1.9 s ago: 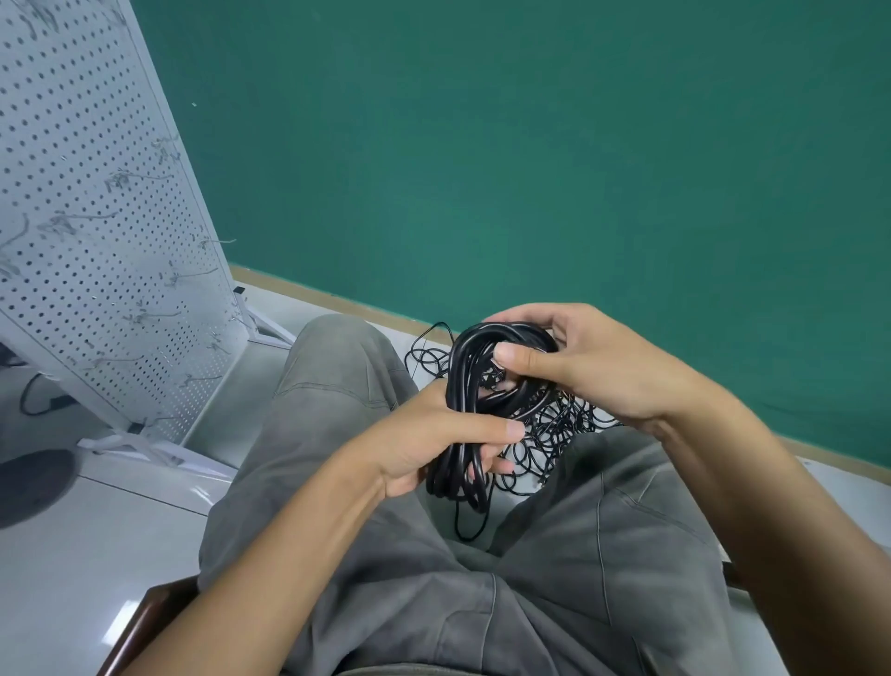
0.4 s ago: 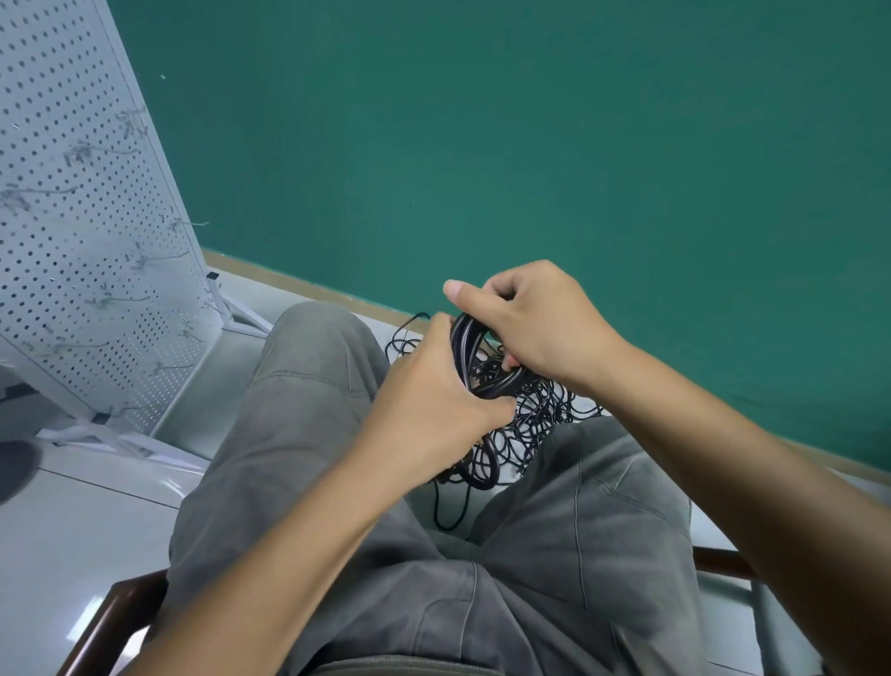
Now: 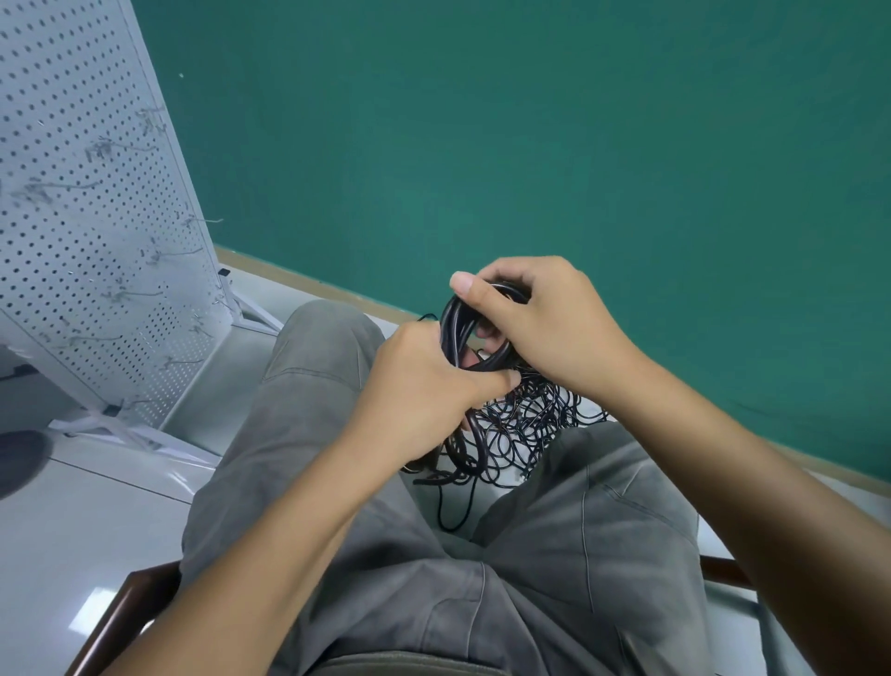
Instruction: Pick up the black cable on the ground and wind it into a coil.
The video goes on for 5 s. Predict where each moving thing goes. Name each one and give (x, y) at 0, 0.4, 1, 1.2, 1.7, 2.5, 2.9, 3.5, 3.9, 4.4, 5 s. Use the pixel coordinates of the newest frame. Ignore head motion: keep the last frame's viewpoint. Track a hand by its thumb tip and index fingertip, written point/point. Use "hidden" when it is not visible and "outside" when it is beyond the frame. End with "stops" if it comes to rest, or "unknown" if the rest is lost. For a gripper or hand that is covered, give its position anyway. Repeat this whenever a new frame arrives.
thick black power cable: (462, 365) (461, 368) (462, 359) (462, 361) (469, 366) (428, 331) (354, 316) (338, 312) (402, 335) (445, 355) (403, 337)
left hand: (516, 374)/(489, 369) (497, 387)/(468, 383) (494, 368)/(478, 371) (517, 405)/(490, 397) (528, 409)/(513, 405) (498, 326)/(473, 354) (393, 256)/(379, 298) (376, 284)/(371, 331) (439, 314)/(425, 356) (506, 363)/(493, 368) (443, 313)/(432, 346)
right hand: (455, 271)/(469, 311) (446, 277)/(455, 314) (458, 273)/(446, 301) (459, 273)/(463, 312) (457, 270)/(473, 321) (499, 242)/(434, 293) (446, 405)/(393, 458) (420, 426)/(386, 404) (471, 360)/(463, 349) (473, 341)/(511, 343) (472, 393)/(474, 389)

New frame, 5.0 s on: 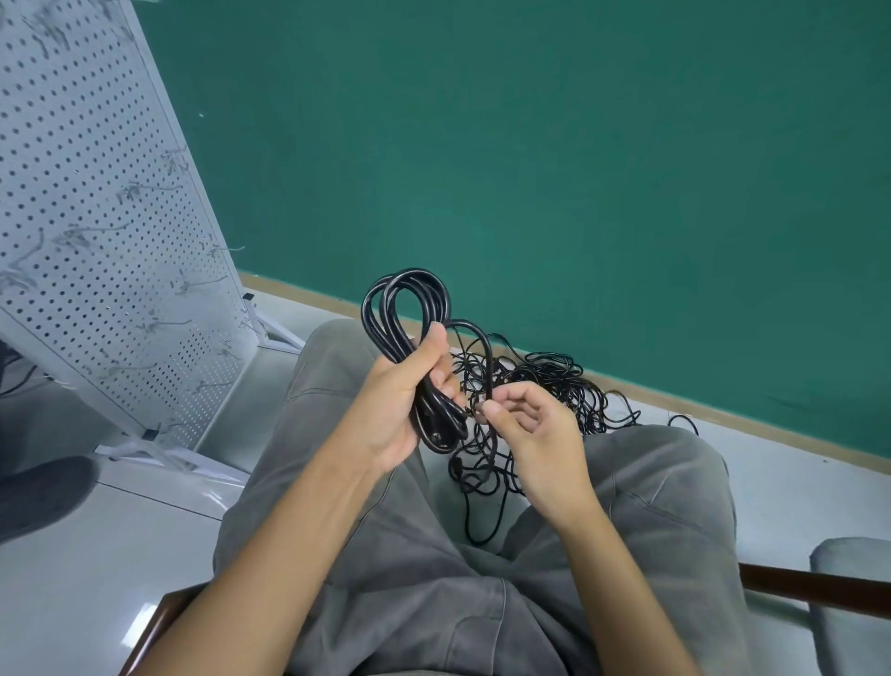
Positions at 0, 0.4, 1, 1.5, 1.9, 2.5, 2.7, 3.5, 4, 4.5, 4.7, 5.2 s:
thick black power cable: (415, 354) (448, 379) (452, 384) (374, 347) (319, 341) (443, 363) (450, 368) (425, 359) (421, 360) (453, 392) (457, 393) (460, 386)
left hand: (452, 328)/(443, 361) (493, 371)/(498, 384) (503, 384)/(510, 381) (392, 303)/(405, 324) (338, 303)/(369, 326) (487, 341)/(487, 375) (478, 343)/(485, 378) (464, 369)/(460, 374) (472, 376)/(462, 371) (511, 415)/(521, 383) (510, 412)/(509, 397) (516, 396)/(521, 394)
right hand: (486, 406)/(488, 402) (503, 367)/(503, 365) (489, 340)/(504, 339) (473, 372)/(419, 420) (433, 445)/(425, 442) (450, 405)/(502, 361) (464, 389)/(503, 372) (523, 393)/(519, 393) (532, 376)/(530, 365) (501, 327)/(495, 320) (485, 323)/(479, 318) (496, 303)/(483, 324)

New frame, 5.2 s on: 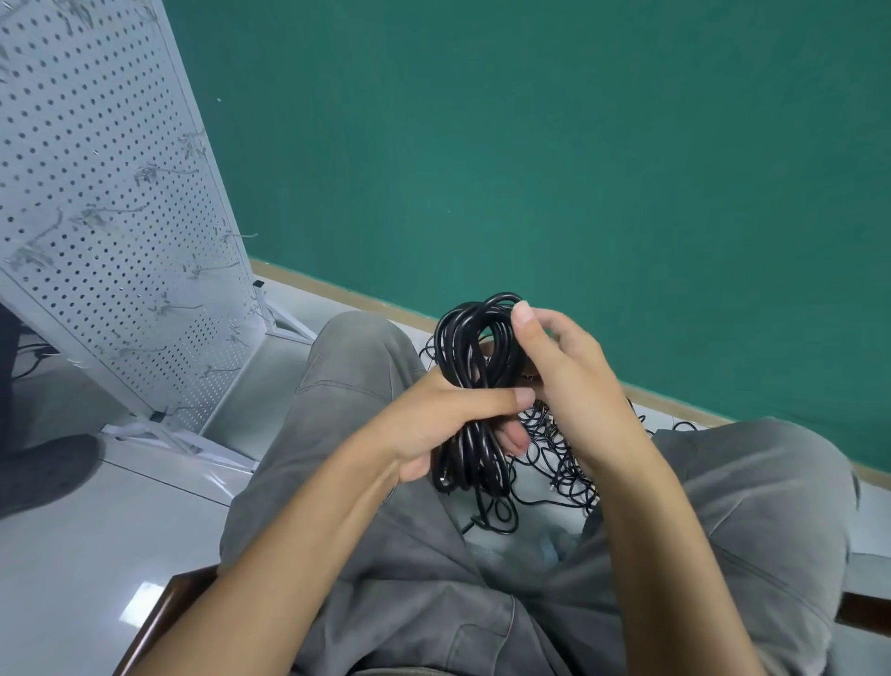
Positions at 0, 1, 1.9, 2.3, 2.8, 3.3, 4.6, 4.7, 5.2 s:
thick black power cable: (473, 383) (419, 346) (497, 399) (498, 409) (521, 407) (518, 428) (528, 414) (527, 415) (503, 414)
left hand: (529, 396)/(535, 394) (462, 329)/(455, 357) (548, 425)/(542, 423) (558, 441)/(557, 438) (575, 422)/(574, 392) (572, 417)/(556, 393) (590, 437)/(570, 447) (589, 441)/(564, 457) (572, 437)/(582, 416)
right hand: (514, 302)/(499, 322) (496, 397)/(478, 381) (537, 327)/(527, 330) (548, 309)/(505, 368) (550, 310)/(554, 336) (565, 314)/(560, 369) (551, 311)/(565, 350) (551, 309)/(532, 323) (529, 322)/(520, 349)

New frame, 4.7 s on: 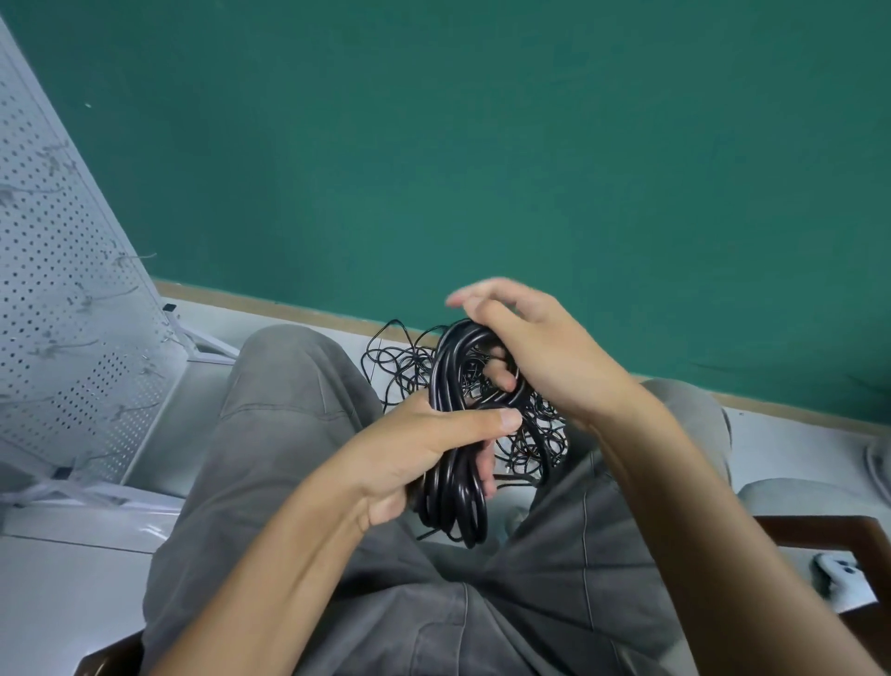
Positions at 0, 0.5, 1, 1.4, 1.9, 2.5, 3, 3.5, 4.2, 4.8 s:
thick black power cable: (457, 410) (433, 412) (451, 417) (409, 377) (365, 351) (403, 373) (405, 370) (329, 350) (314, 346) (388, 363)
left hand: (517, 425)/(496, 445) (499, 425)/(508, 402) (521, 440)/(513, 423) (451, 359)/(465, 374) (408, 326)/(393, 356) (461, 374)/(467, 354) (456, 374)/(452, 376) (356, 303)/(351, 330) (346, 314)/(347, 365) (425, 333)/(437, 351)
right hand: (468, 301)/(453, 317) (449, 317)/(443, 345) (449, 335)/(434, 349) (484, 310)/(427, 347) (477, 377)/(467, 375) (439, 331)/(449, 337) (422, 338)/(446, 343) (438, 388)/(392, 419) (409, 418)/(373, 390) (438, 366)/(439, 362)

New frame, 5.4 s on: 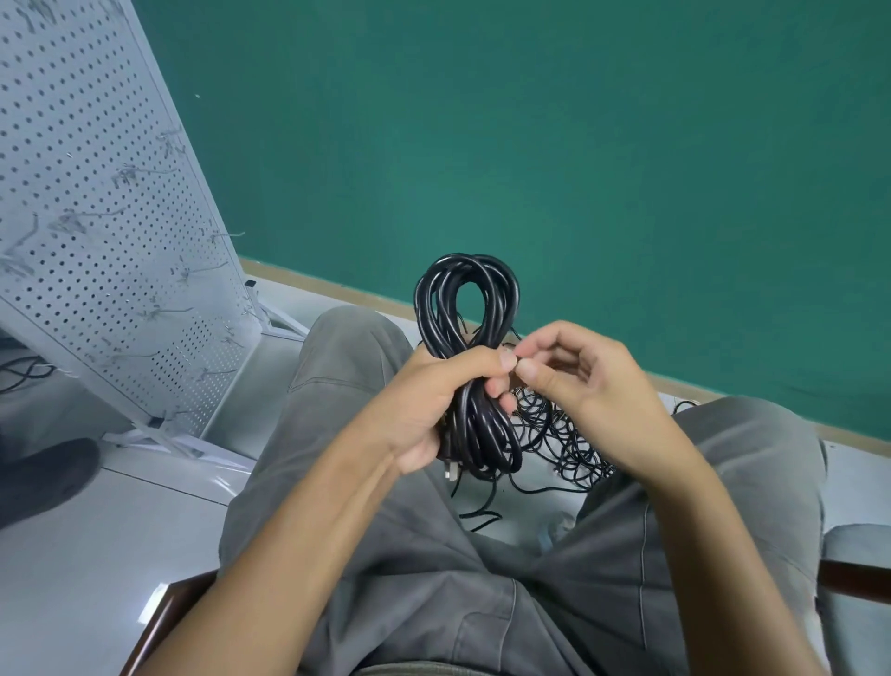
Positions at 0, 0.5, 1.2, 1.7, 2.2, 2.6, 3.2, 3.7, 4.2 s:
thick black power cable: (471, 354) (455, 349) (480, 375) (480, 371) (390, 330) (366, 325) (441, 337) (444, 342) (469, 352)
left hand: (515, 363)/(498, 376) (505, 363)/(477, 374) (529, 369)/(536, 358) (525, 384)/(518, 387) (418, 297)/(425, 322) (395, 294)/(398, 321) (484, 314)/(473, 343) (489, 311)/(478, 344) (524, 364)/(513, 382)
right hand: (518, 369)/(519, 363) (535, 379)/(530, 388) (541, 293)/(531, 311) (529, 282)/(547, 280) (506, 367)/(460, 416) (459, 432)/(467, 439) (469, 390)/(525, 339) (533, 355)/(520, 351) (516, 348)/(528, 349)

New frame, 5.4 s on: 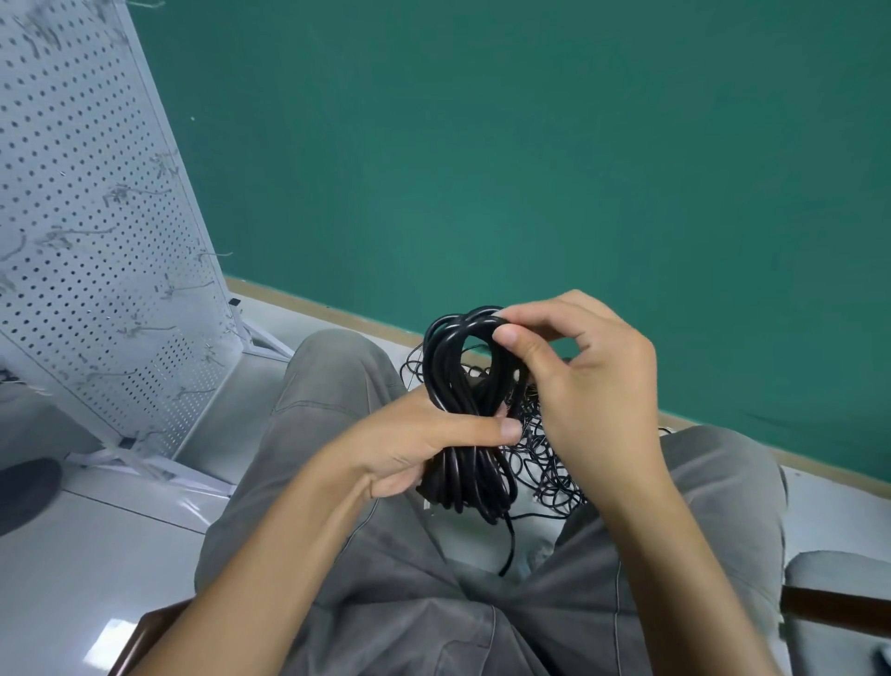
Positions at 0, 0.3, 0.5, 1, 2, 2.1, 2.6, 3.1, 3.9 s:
thick black power cable: (471, 410) (476, 401) (473, 400) (398, 363) (447, 383) (455, 387) (465, 393) (500, 436) (499, 448)
left hand: (520, 440)/(530, 408) (529, 421)/(534, 395) (519, 411)/(527, 404) (420, 324)/(423, 348) (491, 369)/(493, 371) (493, 376)/(504, 383) (512, 408)/(497, 418) (540, 475)/(521, 471) (532, 473)/(530, 483)
right hand: (503, 329)/(496, 326) (502, 321)/(524, 328) (517, 318)/(527, 331) (516, 390)/(455, 417) (465, 422)/(505, 392) (474, 407)/(493, 384) (504, 383)/(519, 368) (555, 313)/(547, 388) (395, 375)/(442, 368)

